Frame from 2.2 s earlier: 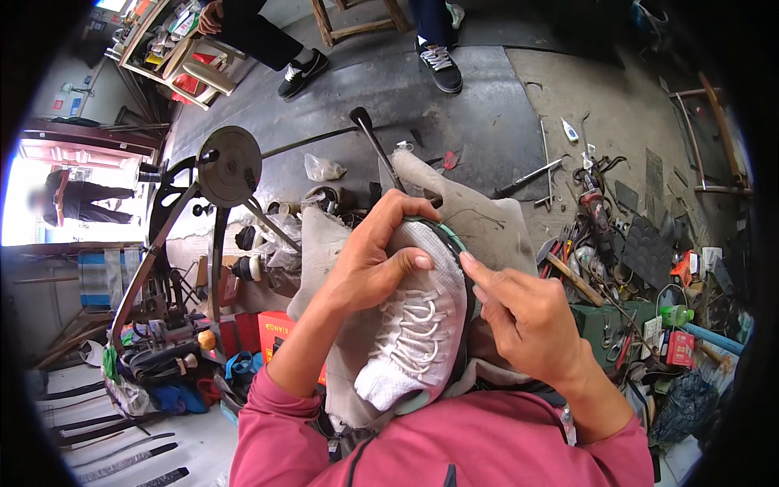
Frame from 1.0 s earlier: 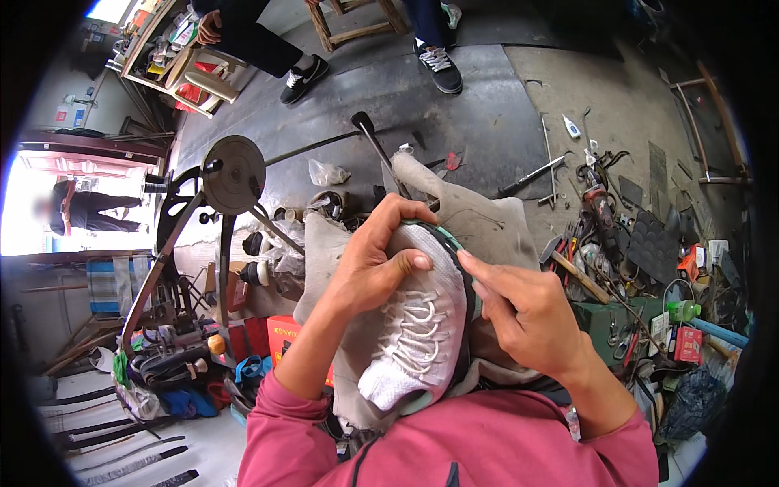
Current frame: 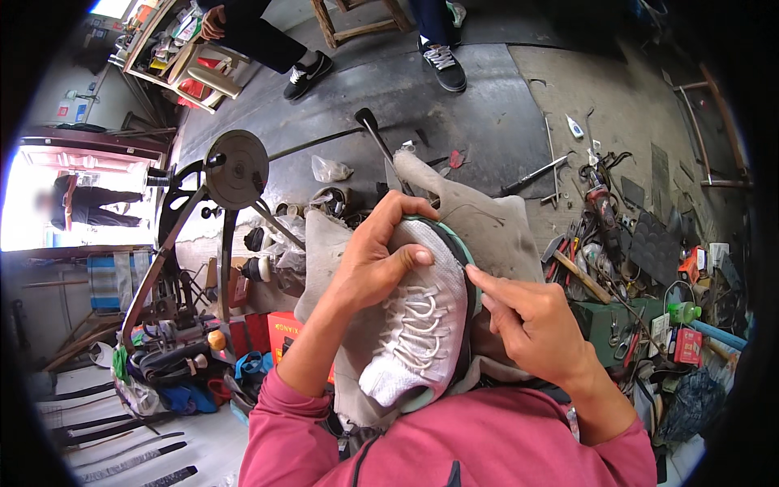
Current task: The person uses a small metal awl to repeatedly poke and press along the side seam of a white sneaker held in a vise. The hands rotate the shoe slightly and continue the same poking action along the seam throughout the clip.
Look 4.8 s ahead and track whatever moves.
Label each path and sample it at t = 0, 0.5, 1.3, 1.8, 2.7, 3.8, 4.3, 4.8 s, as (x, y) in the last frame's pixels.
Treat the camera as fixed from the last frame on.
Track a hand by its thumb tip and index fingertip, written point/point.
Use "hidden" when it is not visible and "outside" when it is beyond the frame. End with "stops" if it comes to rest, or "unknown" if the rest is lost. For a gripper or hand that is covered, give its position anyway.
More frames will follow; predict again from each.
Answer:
small metal awl: (470, 270) (458, 253) (450, 247) (446, 238) (453, 241) (511, 225) (475, 218) (515, 196)
right hand: (489, 306)/(472, 269) (484, 282)/(459, 250) (483, 275)/(455, 245) (469, 270)/(445, 235) (482, 278)/(456, 239) (491, 243)/(482, 214) (479, 224)/(477, 264) (506, 194)/(494, 215)

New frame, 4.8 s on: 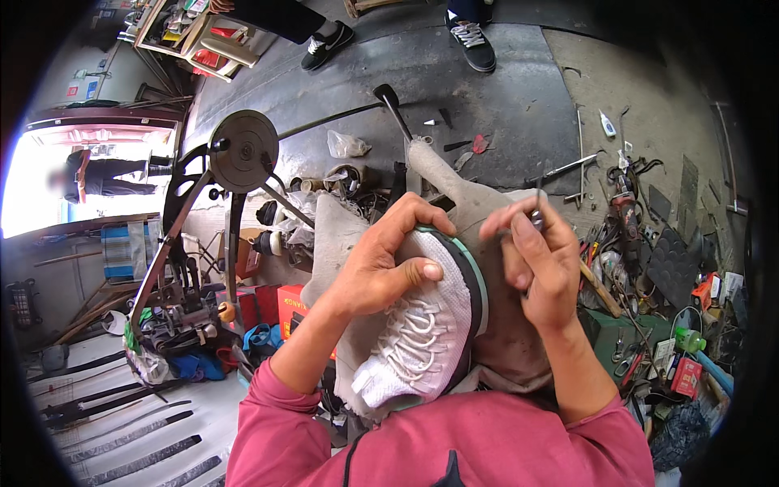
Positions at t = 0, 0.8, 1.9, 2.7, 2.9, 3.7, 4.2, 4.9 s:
white sneaker with green and black sole: (422, 321) (422, 332) (417, 334) (429, 335) (436, 329) (439, 306) (454, 288) (441, 309)
small metal awl: (537, 215) (546, 231) (481, 251) (536, 222) (564, 219) (521, 229) (531, 209) (531, 226)
left hand: (448, 276)/(444, 231) (450, 240)/(457, 235) (421, 223)/(419, 219) (445, 209)/(434, 198) (462, 199)/(448, 195) (391, 302)/(384, 269) (345, 386)/(373, 387) (344, 382)/(354, 373)
right hand: (528, 214)/(511, 232) (548, 238)/(535, 202) (493, 264)/(492, 260) (507, 224)/(516, 226) (542, 207)/(538, 230) (488, 230)/(492, 243) (500, 211)/(514, 230) (493, 230)/(503, 224)

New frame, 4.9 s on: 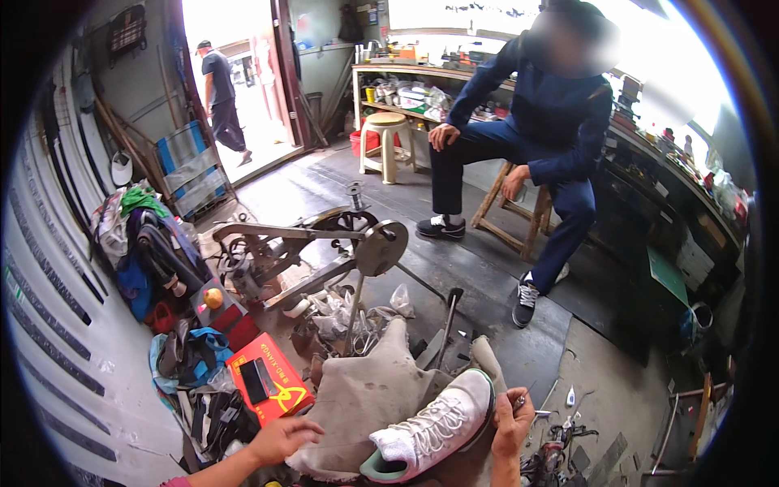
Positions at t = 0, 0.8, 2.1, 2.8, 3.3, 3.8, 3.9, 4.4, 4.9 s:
white sneaker with green and black sole: (436, 426) (432, 423) (440, 424) (446, 425) (455, 429) (434, 425) (433, 426) (431, 419) (437, 418)
small metal awl: (519, 402) (504, 409) (510, 404) (513, 406) (527, 411) (517, 396) (514, 397) (531, 411) (487, 413)
left hand: (310, 433)/(317, 434) (302, 413)/(303, 437) (416, 403)/(422, 365) (482, 421)/(503, 370) (489, 427)/(511, 378) (476, 414)/(495, 368) (477, 413)/(494, 368) (463, 415)/(482, 369) (465, 416)/(484, 368)
right hand: (500, 395)/(504, 397) (464, 402)/(491, 422) (496, 398)/(492, 408) (499, 399)/(494, 401) (512, 404)/(507, 407) (503, 396)/(500, 391) (499, 395)/(491, 395) (526, 410)/(528, 399) (488, 430)/(489, 405)

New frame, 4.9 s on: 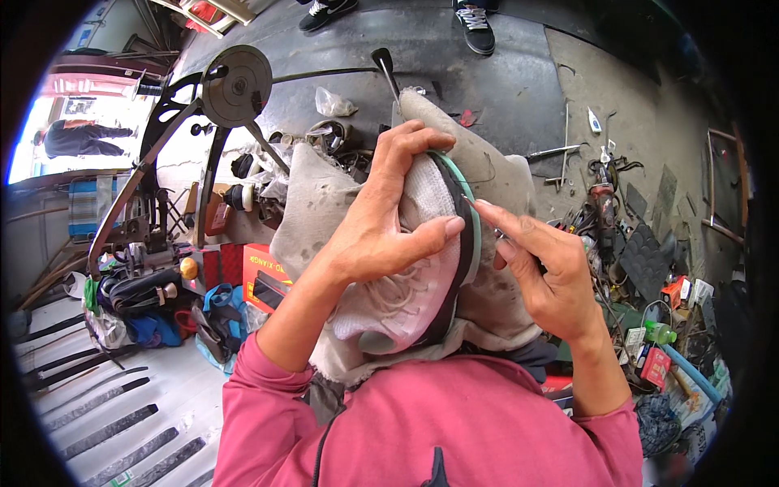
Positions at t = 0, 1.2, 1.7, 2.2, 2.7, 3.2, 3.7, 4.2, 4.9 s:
white sneaker with green and black sole: (411, 262) (413, 260) (411, 255) (416, 262) (423, 255) (422, 257) (424, 252) (419, 249) (443, 237)
small metal awl: (487, 217) (488, 203) (482, 203) (491, 202) (493, 204) (496, 205) (499, 207) (500, 196) (525, 190)
left hand: (454, 236)/(443, 139) (471, 232)/(456, 152) (466, 226)/(455, 152) (462, 220)/(463, 159) (466, 223)/(476, 163) (467, 225)/(477, 168) (470, 223)/(483, 163) (315, 346)/(340, 343) (462, 273)/(476, 227)
right hand: (503, 243)/(483, 201) (520, 218)/(484, 196) (505, 221)/(480, 201) (522, 214)/(492, 197) (517, 220)/(492, 197) (523, 215)/(498, 203) (515, 209)/(500, 207) (519, 203)/(499, 196) (541, 203)/(521, 191)

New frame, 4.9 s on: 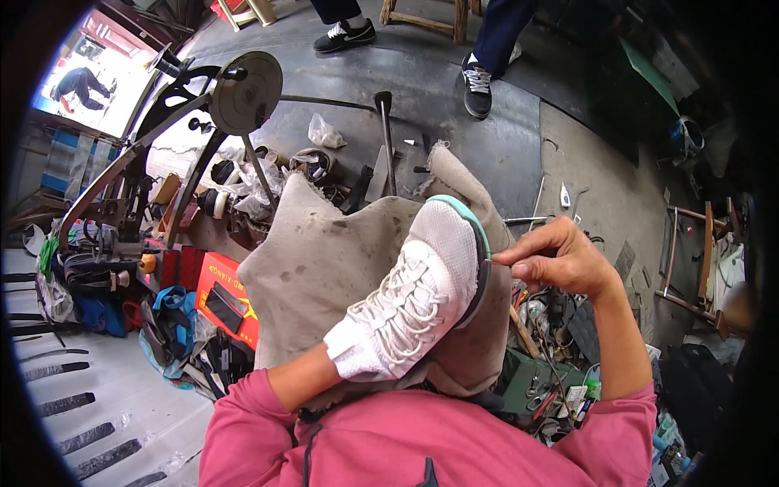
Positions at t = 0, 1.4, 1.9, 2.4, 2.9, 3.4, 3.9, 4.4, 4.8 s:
white sneaker with green and black sole: (414, 290) (407, 325) (396, 318) (394, 305) (391, 308) (414, 303) (457, 297) (456, 290) (461, 289)
small metal awl: (499, 262) (496, 312) (488, 299) (484, 279) (480, 280) (500, 282) (529, 280) (526, 272) (531, 269)
left hand: (426, 325)/(446, 285) (421, 357)/(454, 324) (407, 356)/(438, 329) (316, 347)/(308, 330) (316, 375)/(325, 361) (427, 326)/(444, 300) (464, 307)/(477, 274) (464, 300)/(476, 265) (466, 298)/(477, 263)
right hand: (511, 275)/(496, 262) (504, 322)/(498, 310) (489, 304)/(487, 304) (489, 283)/(482, 281) (486, 284)/(485, 282) (503, 288)/(502, 283) (529, 283)/(531, 278) (514, 276)/(527, 277) (526, 272)/(529, 272)

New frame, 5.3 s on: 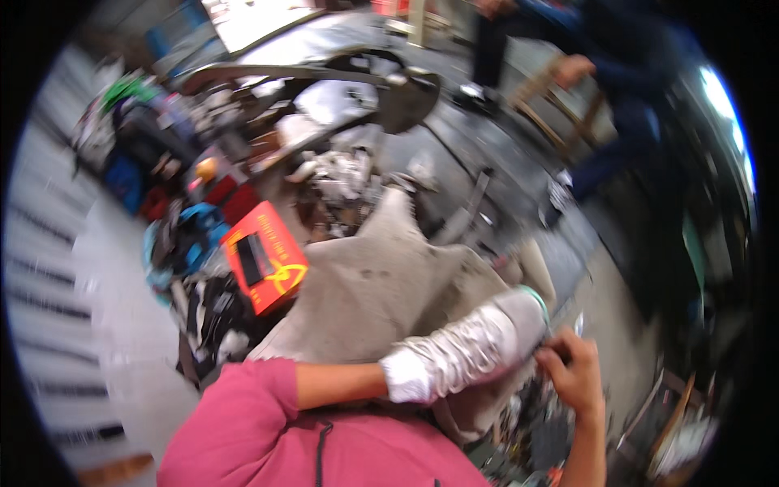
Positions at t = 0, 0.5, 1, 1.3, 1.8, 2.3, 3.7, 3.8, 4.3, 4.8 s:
white sneaker with green and black sole: (466, 349) (439, 335) (423, 331) (435, 327) (447, 332) (465, 339) stops
small metal awl: (544, 348) (531, 339) (551, 360) (528, 365) (532, 337) (537, 341) (515, 329) (515, 329) (505, 342) (512, 336)
left hand: (478, 371)/(500, 348) (433, 361)/(455, 343) (406, 337)/(421, 328) (413, 336)/(438, 327) (377, 369)/(397, 357) (264, 305)/(268, 292) (505, 342)/(526, 301) (503, 341)/(525, 300) (499, 334)/(522, 299) (500, 334)/(523, 299)
right hand: (541, 353)/(549, 354) (509, 349)/(537, 334) (528, 359)/(547, 356) (561, 372)/(548, 335) (490, 334)/(526, 337) (503, 334)/(530, 337) (498, 362)/(522, 326) (496, 362)/(521, 325) (489, 374)/(511, 338) (502, 368)/(520, 332)

